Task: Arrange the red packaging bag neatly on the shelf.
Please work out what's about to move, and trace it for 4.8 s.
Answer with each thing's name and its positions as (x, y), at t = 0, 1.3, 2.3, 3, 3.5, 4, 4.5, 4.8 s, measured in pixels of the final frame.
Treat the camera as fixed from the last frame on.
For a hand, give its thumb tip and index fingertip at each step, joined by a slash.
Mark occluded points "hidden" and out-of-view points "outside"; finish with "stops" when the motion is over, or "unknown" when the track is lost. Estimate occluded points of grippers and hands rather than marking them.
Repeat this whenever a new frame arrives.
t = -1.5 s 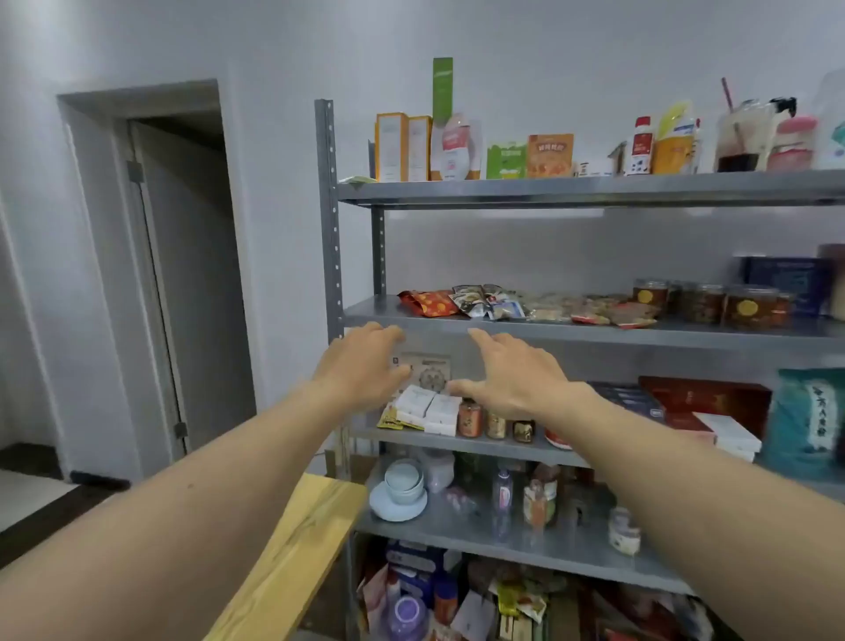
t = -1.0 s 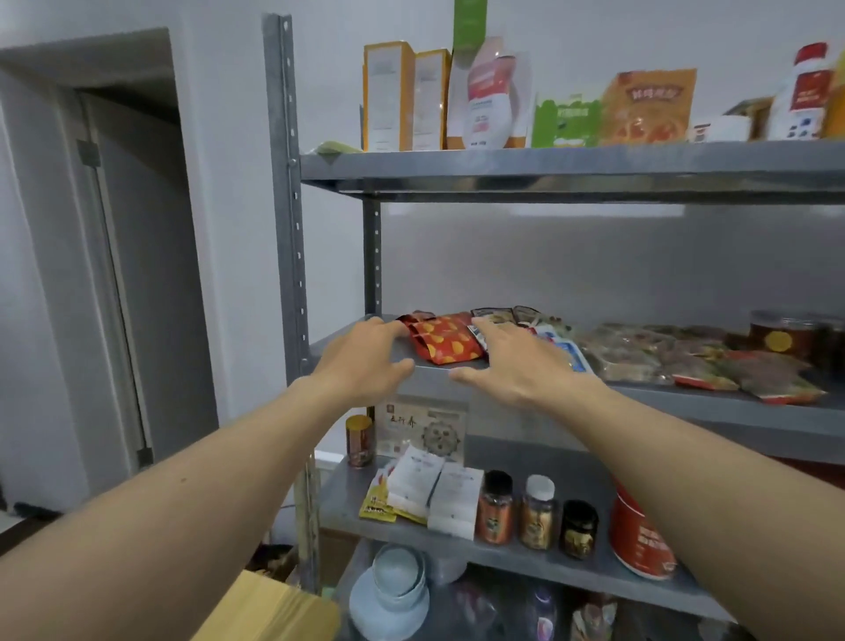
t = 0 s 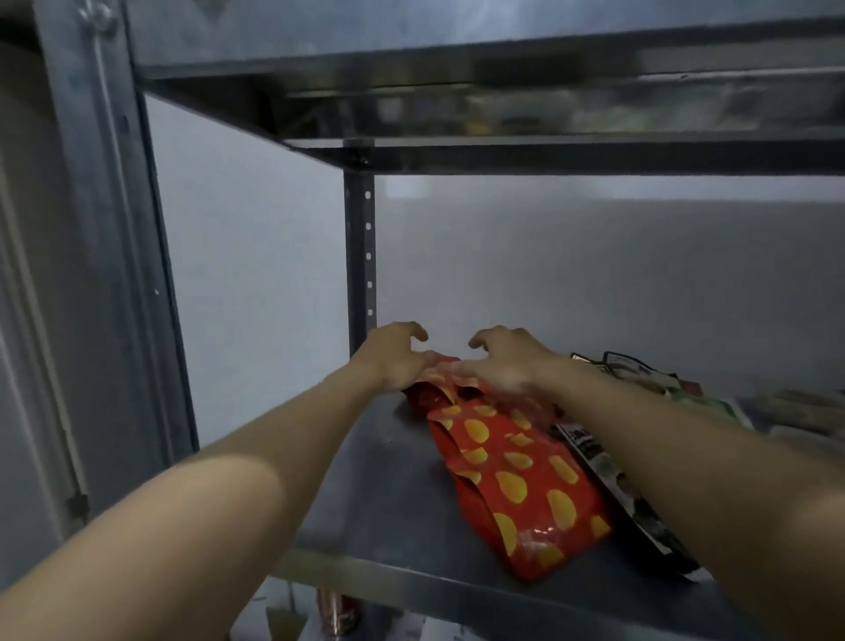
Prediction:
red chestnut pouch: (436, 379) (434, 383) (437, 330) (420, 345) stops
red chestnut pouch: (481, 427) (481, 427) (481, 427) (481, 427) (513, 433) (461, 460) (434, 402) (414, 394)
red chestnut pouch: (531, 496) (531, 496) (531, 496) (531, 496) (549, 525) (560, 522) (552, 509) (550, 490)
left hand: (441, 352)/(426, 336) (420, 390)/(392, 360) (438, 374)/(414, 342) (428, 362)/(407, 348) (510, 440)/(484, 420) (438, 458)/(418, 444) (413, 425)/(377, 395) (403, 439)/(385, 382)
right hand: (443, 362)/(470, 342) (433, 402)/(472, 371) (443, 351)/(460, 326) (496, 329)/(518, 315) (511, 528)/(549, 469) (547, 541)/(601, 449) (544, 532)/(625, 443) (549, 533)/(605, 456)

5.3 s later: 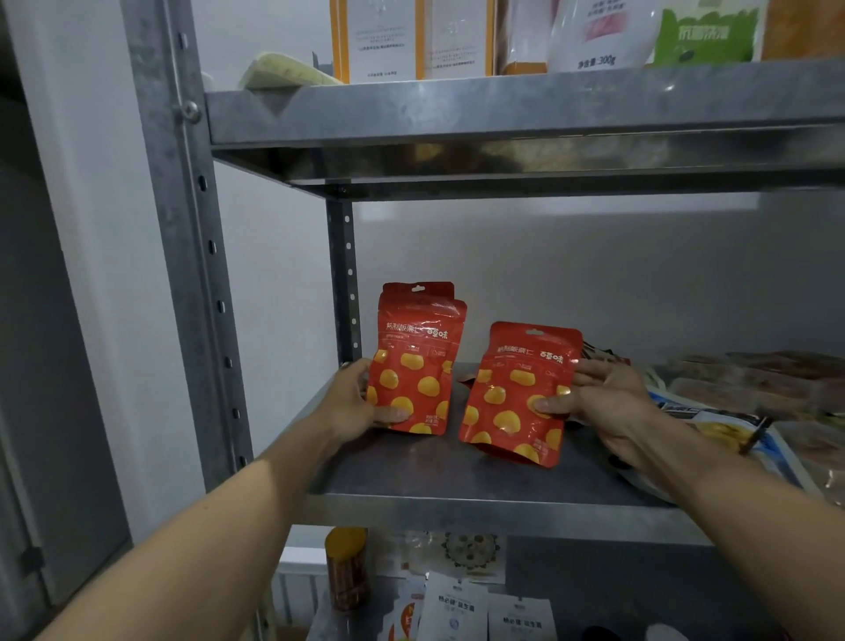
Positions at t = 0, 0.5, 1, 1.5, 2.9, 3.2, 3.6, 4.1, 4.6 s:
red chestnut pouch: (415, 366) (422, 359) (417, 351) (425, 292) stops
red chestnut pouch: (520, 393) (525, 378) (523, 376) (519, 373) (410, 367) stops
red chestnut pouch: hidden hidden hidden hidden (490, 385) (488, 384) (486, 386) (502, 387) (545, 333)
left hand: (413, 400)/(392, 365) (425, 394)/(401, 357) (425, 384)/(402, 352) (399, 377)/(371, 352) (361, 403)/(344, 380) (383, 417)/(367, 392) (395, 434)/(382, 407) (414, 451)/(405, 390) (427, 448)/(420, 409)
right hand: (532, 411)/(553, 369) (521, 403)/(535, 355) (522, 401)/(530, 355) (516, 400)/(525, 358) (493, 362)/(513, 363) (478, 366)/(523, 379) (484, 382)/(494, 383) (523, 379)/(515, 373) (562, 364)/(562, 356)

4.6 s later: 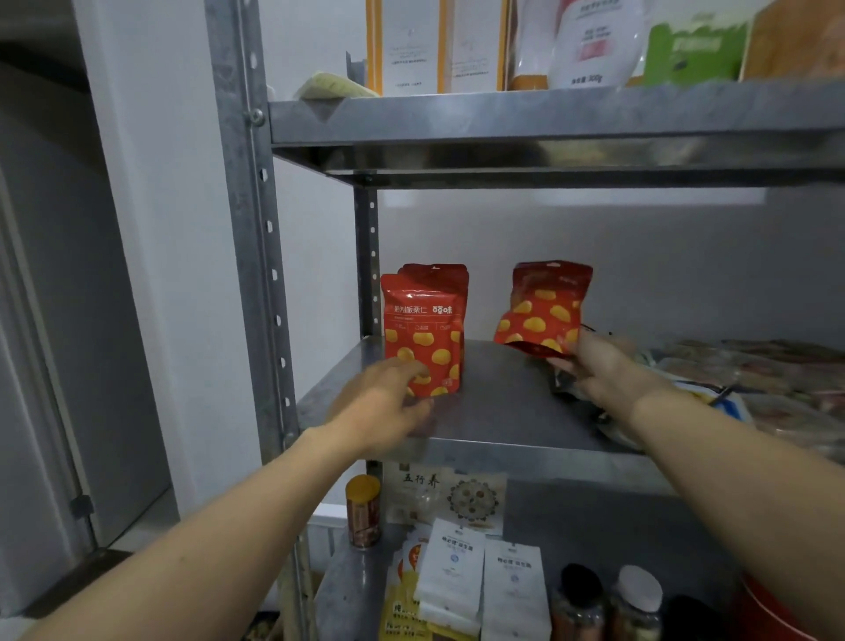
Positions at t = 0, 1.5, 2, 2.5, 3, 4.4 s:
red chestnut pouch: (544, 311) (418, 348) (411, 348) (419, 349) stops
left hand: (436, 396)/(431, 367) (405, 386)/(397, 366) (380, 335)/(383, 341) (393, 325)/(417, 337) (374, 307)/(413, 324) (381, 313)/(419, 326)
right hand: (557, 337)/(559, 331) (431, 383)/(441, 370) (439, 348)/(475, 342) (445, 312)/(443, 325) (482, 289)/(464, 306) (472, 307)/(439, 322)

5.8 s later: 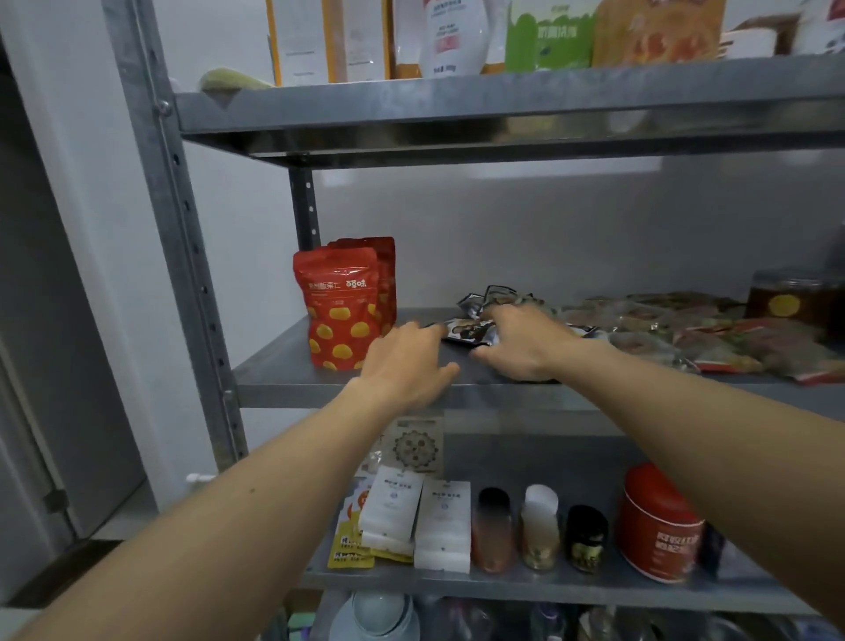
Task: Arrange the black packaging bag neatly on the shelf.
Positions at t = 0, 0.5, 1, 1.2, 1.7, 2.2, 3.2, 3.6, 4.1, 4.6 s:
black chestnut pouch: (465, 332) (476, 331) (467, 309) (471, 293) (496, 272) (527, 261) (546, 218) (528, 232) (523, 243) (476, 269)
black chestnut pouch: (532, 348) (532, 348) (532, 348) (532, 348) (532, 348) (543, 345) (464, 290) (452, 286) (452, 285) (478, 265)
left hand: (458, 357)/(442, 326) (474, 319)/(458, 325) (468, 314)/(439, 298) (468, 316)/(436, 292) (484, 307)/(464, 293) (538, 349)/(518, 343) (466, 310)/(446, 295) (462, 304)/(438, 290) (460, 303)/(428, 289) (445, 291)/(443, 283)
right hand: (472, 348)/(485, 329) (474, 318)/(492, 320) (468, 318)/(483, 308) (470, 315)/(479, 304) (493, 296)/(501, 280) (519, 282)/(532, 264) (523, 242)/(546, 240) (515, 252)/(524, 246) (512, 264)/(521, 254) (466, 293)/(476, 282)

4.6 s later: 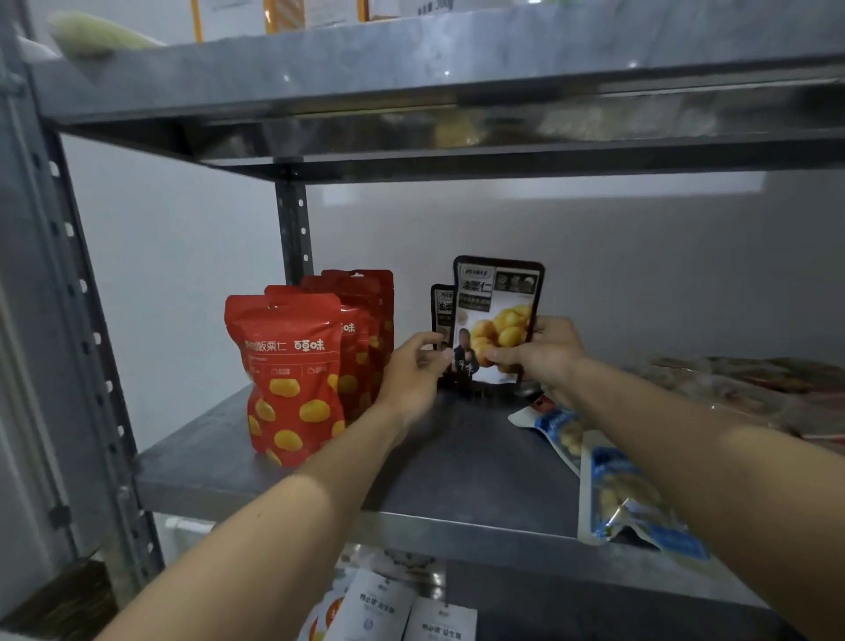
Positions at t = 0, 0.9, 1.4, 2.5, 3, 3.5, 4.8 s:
black chestnut pouch: (495, 322) (459, 351) (462, 344) stops
black chestnut pouch: (533, 355) (533, 355) (533, 355) (533, 355) (551, 344) (577, 300) (595, 304)
left hand: (449, 350)/(449, 338) (438, 386)/(415, 360) (518, 393)/(503, 382) (552, 358)/(548, 359) (563, 360)/(529, 339) (593, 335)/(561, 290) (527, 362)/(508, 337)
right hand: (479, 356)/(495, 340) (472, 379)/(497, 350) (574, 398)/(583, 357) (571, 362)/(587, 366) (563, 359)/(576, 357) (572, 319)/(585, 313) (587, 316)/(602, 311)

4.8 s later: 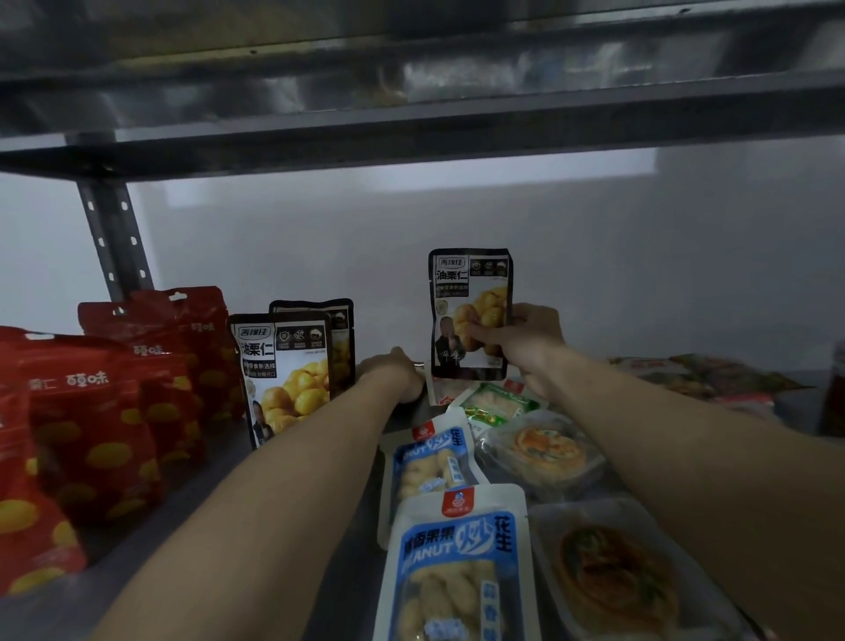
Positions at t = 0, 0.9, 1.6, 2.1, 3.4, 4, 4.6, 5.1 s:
black chestnut pouch: (470, 313) (515, 294) (559, 285) (493, 313) (379, 370) (322, 388) (291, 431) (307, 424)
black chestnut pouch: (412, 391) (435, 322) (453, 280) (347, 365) (256, 420) (214, 420) (190, 348) (190, 348)
left hand: (408, 384)/(392, 355) (421, 334)/(406, 332) (480, 348)/(459, 329) (319, 448)/(324, 419) (248, 497)/(249, 459) (165, 532)/(184, 443) (166, 542)/(138, 513) (188, 535)/(161, 506)
right hand: (461, 329)/(484, 319) (504, 313)/(526, 308) (561, 318)/(580, 310) (469, 374)/(497, 350) (266, 454)/(327, 406) (178, 495)/(245, 435) (175, 529)/(220, 469) (205, 515)/(244, 463)

